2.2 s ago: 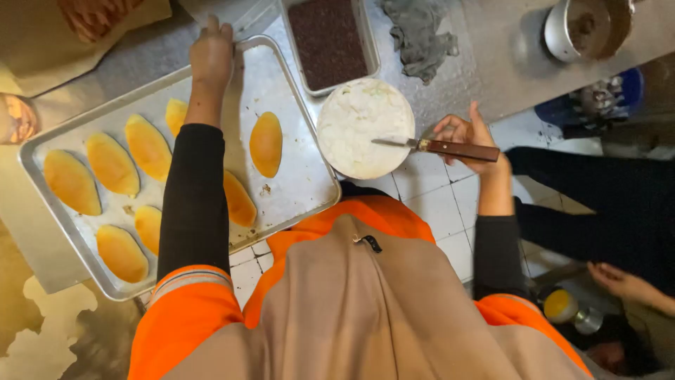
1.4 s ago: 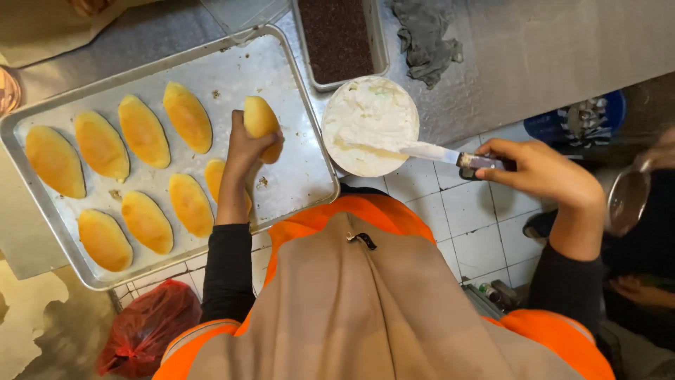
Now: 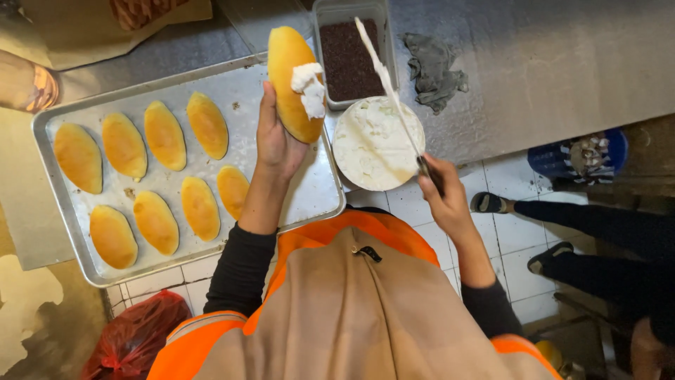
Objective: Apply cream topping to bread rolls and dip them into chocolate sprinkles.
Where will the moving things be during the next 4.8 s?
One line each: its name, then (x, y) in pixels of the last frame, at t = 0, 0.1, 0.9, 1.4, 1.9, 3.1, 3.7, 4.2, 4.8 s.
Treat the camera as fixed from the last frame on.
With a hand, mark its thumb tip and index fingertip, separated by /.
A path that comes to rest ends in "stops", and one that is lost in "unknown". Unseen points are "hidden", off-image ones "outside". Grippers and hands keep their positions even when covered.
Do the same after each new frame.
oval golden bread roll: (294, 84) (305, 91) (312, 101) (355, 126) (380, 147) (363, 161) (355, 164) (338, 154) (332, 142)
wooden-handled icing spatula: (401, 114) (383, 114) (374, 159) (399, 197) (404, 211) (431, 204) (420, 197) (394, 208) (394, 201)
left hand: (261, 83)/(298, 68) (272, 89)/(308, 75) (281, 84)/(322, 81) (345, 110)/(376, 120) (378, 140)/(404, 137) (364, 143)/(385, 145) (354, 147)/(373, 150) (337, 134)/(359, 140) (317, 121)/(342, 118)
right hand: (423, 178)/(423, 155) (409, 166)/(405, 143) (420, 191)/(416, 173) (430, 236)/(432, 221) (427, 260)/(432, 239) (433, 234)/(440, 212) (433, 235)/(440, 214) (426, 248)/(435, 228) (424, 239)/(431, 222)

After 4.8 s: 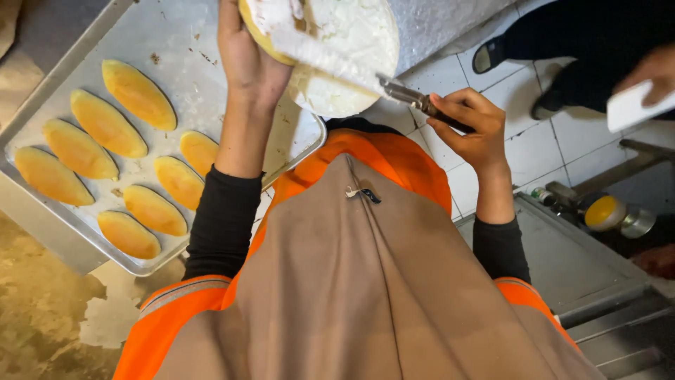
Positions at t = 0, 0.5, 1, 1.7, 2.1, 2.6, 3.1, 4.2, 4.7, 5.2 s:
oval golden bread roll: (274, 25) (245, 32) (223, 36) (124, 32) (148, 60) (109, 58) (91, 72) (137, 65) (212, 40) (247, 50)
wooden-handled icing spatula: (380, 83) (362, 82) (329, 40) (294, 62) (244, 12) (273, 57) (263, 83) outside (389, 46) (399, 58)
left hand: outside (201, 9)/outside (177, 23)/outside (110, 45)/(115, 6) (119, 75)/(137, 50) (100, 75)/(99, 41) (69, 98)/(77, 52) (116, 87)/(119, 49) (192, 60)/(201, 28) (221, 68)/(215, 45)
right hand: (428, 121)/(432, 96) (414, 114)/(411, 96) (378, 82)/(375, 61) (327, 102)/(316, 80) (265, 78)/(248, 46) (294, 110)/(274, 82) (279, 122)/(263, 101) (308, 54)/(291, 1) (389, 88)/(390, 58) (293, 44)/(275, 40)

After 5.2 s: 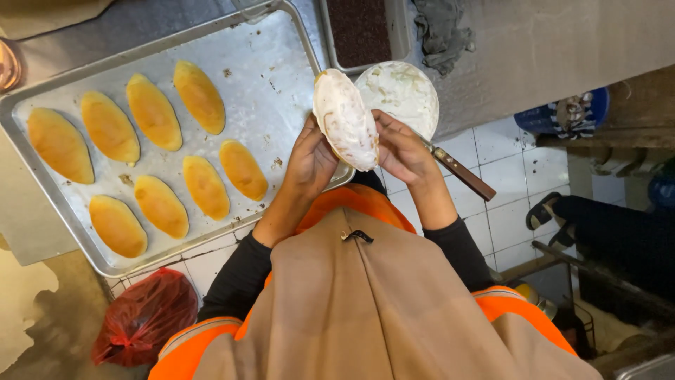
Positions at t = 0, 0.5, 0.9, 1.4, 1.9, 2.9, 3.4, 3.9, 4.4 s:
oval golden bread roll: (346, 119) (373, 58) (354, 25) (360, 11) (359, 20) (361, 12) (358, 7) outside outside
left hand: (324, 125)/(326, 109) (305, 118)/(314, 100) (251, 141)/(259, 122) (223, 152)/(230, 135) (212, 157)/(219, 137) (213, 150)/(218, 132) (208, 146)/(211, 127) (190, 115)/(179, 105) (205, 112)/(188, 100)
right hand: (382, 126)/(365, 118) (396, 77)/(375, 61) (356, 41)/outside (364, 21)/outside (359, 36)/outside (374, 17)/outside (361, 15)/outside (384, 1)/outside (381, 3)/outside

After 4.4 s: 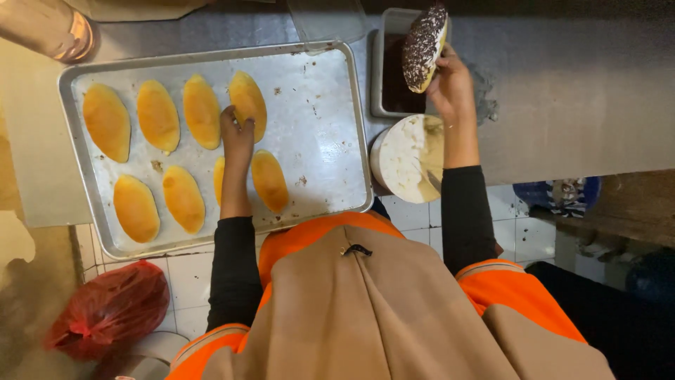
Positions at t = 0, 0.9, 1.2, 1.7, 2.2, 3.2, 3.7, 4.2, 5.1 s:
oval golden bread roll: (425, 47) (412, 52) (318, 82) (314, 93) (333, 80) stops
oval golden bread roll: (248, 106) (239, 107) (229, 126) (231, 142) (253, 125) (264, 133) (272, 123) (272, 118) (286, 94)
wooden-handled icing spatula: (435, 182) (435, 182) (435, 182) (435, 182) (435, 182) (435, 182) (435, 182) (435, 182) (504, 187)
crumpled grey cloth: (484, 95) (484, 95) (484, 95) (484, 95) (484, 95) (471, 75) (477, 68) (476, 99) (479, 102)
left hand: (249, 121)/(234, 106) (254, 122)/(233, 104) (245, 137)/(222, 121) (244, 147)/(226, 139) (258, 135)/(249, 117) (269, 145)/(252, 129) (275, 134)/(260, 120) (284, 137)/(263, 107) (264, 95)/(289, 87)
right hand: (438, 64)/(436, 37) (427, 66)/(420, 47) (337, 89)/(332, 82) (326, 97)/(324, 89) (359, 94)/(361, 75) (499, 39)/(483, 53) (465, 83)/(482, 64) (490, 77)/(499, 77) (486, 216)/(480, 220)

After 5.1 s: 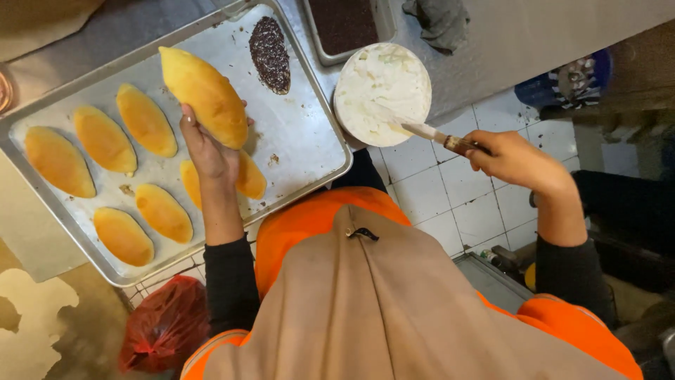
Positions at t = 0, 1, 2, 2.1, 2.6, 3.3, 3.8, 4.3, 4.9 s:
oval golden bread roll: (205, 96) (371, 37) (395, 26) (390, 25) (389, 21) (382, 24) (374, 23) (381, 24) (361, 30)
wooden-handled icing spatula: (438, 136) (445, 127) (446, 50) (446, 55) (454, 70) (446, 76) (445, 81) (446, 74) (431, 89)
left hand: (180, 107)/(208, 86) (340, 35)/(368, 23) (363, 30)/(397, 17) (356, 31)/(390, 18) (360, 29)/(379, 5) (350, 23)/(388, 15) (346, 27)/(381, 8) (356, 30)/(380, 6) (343, 35)/(368, 2)
right hand: (472, 155)/(468, 161) (477, 163)/(484, 154) (504, 85)/(504, 69) (504, 87)/(506, 71) (514, 99)/(517, 84) (508, 101)/(515, 88) (520, 103)/(532, 83) (510, 101)/(512, 79) (490, 113)/(498, 96)

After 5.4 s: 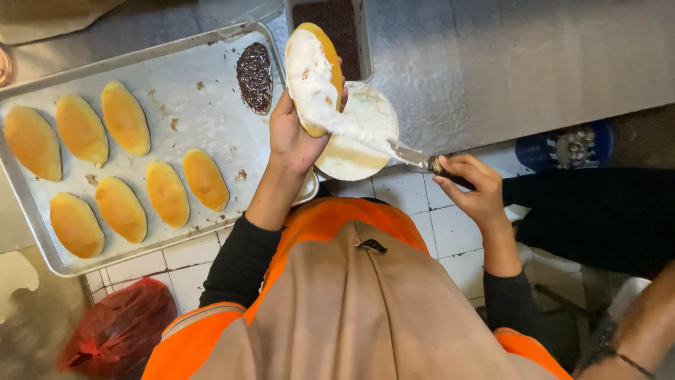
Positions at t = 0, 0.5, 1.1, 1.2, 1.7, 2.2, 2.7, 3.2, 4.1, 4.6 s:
oval golden bread roll: (313, 79) (326, 84) (320, 80) (316, 75) (311, 76) (310, 79) (328, 83) (327, 83) (313, 90) (268, 82)
wooden-handled icing spatula: (395, 150) (396, 107) (398, 112) (388, 120) (400, 134) (381, 149) (404, 103) (396, 130) (387, 147) (362, 140)
left hand: (293, 75)/(321, 61) (302, 88)/(332, 78) (305, 90)/(330, 67) (303, 86)/(327, 68) (299, 85)/(326, 65) (292, 83)/(318, 61) (316, 94)/(340, 62) (307, 87)/(336, 73) (282, 95)/(314, 81) (238, 92)/(260, 65)
right hand: (435, 174)/(439, 166) (440, 150)/(443, 137) (436, 161)/(441, 143) (427, 170)/(431, 151) (437, 184)/(442, 165) (423, 181)/(429, 166) (432, 163)/(430, 149) (431, 183)/(423, 170) (422, 182)/(427, 167) (403, 173)/(408, 162)

